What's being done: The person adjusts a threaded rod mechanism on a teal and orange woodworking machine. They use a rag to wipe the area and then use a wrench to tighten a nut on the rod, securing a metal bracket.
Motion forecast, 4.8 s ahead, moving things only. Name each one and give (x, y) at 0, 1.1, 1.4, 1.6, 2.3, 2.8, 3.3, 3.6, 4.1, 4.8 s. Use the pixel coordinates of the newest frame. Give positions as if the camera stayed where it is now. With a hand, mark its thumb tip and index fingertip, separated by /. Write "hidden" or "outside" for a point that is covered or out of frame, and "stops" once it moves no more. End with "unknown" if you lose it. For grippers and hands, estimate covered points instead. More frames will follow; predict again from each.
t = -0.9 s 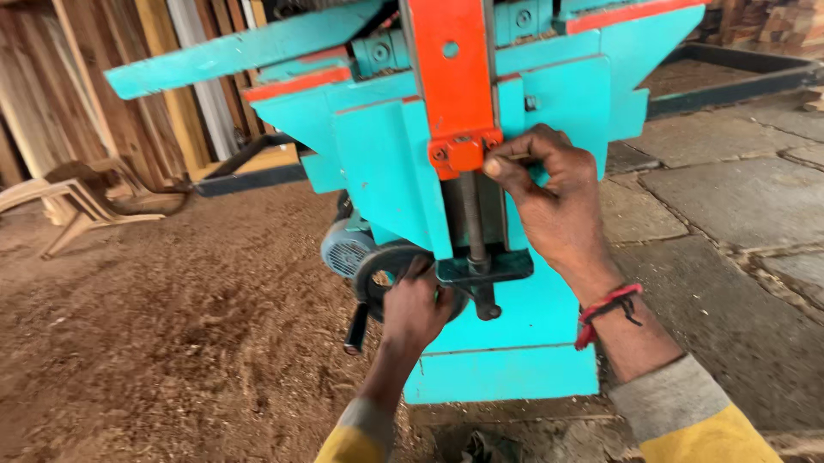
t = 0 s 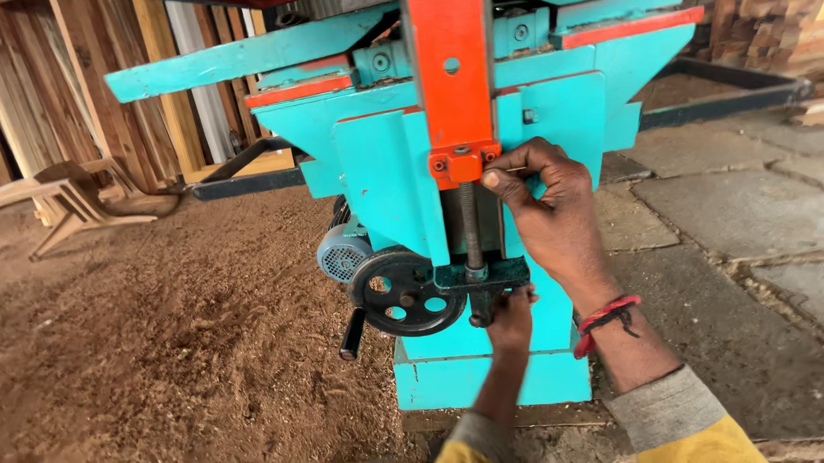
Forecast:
threaded steel rod with crank bar: (474, 257) (485, 258) (488, 259) (489, 259) (492, 256) (492, 259) (483, 265) (477, 259) (490, 260) (487, 263)
left hand: (523, 280)/(522, 283) (515, 281)/(505, 282) (513, 284)/(510, 268) (500, 290)/(501, 274) (505, 286)/(503, 278) (507, 295)/(508, 278) (436, 326)/(416, 323) (429, 322)/(412, 328) (521, 361)/(547, 375) (437, 341)/(434, 336)
right hand: (487, 183)/(494, 180) (472, 162)/(479, 157) (476, 162)/(480, 157) (481, 165)/(479, 157) (471, 157)/(476, 164) (472, 161)/(479, 170) (478, 162)/(484, 171) (482, 160)/(487, 168) (474, 164)/(481, 171) (475, 168)/(485, 177)

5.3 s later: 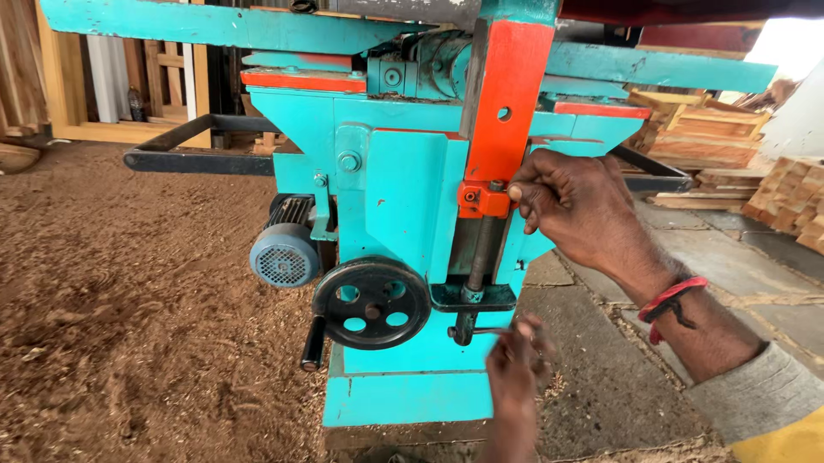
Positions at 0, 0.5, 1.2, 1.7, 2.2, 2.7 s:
left hand: (520, 329)/(531, 339) (432, 364)/(421, 367) (459, 321)/(455, 311) (446, 363)/(445, 374) (501, 323)/(501, 315) (450, 360)/(444, 373)

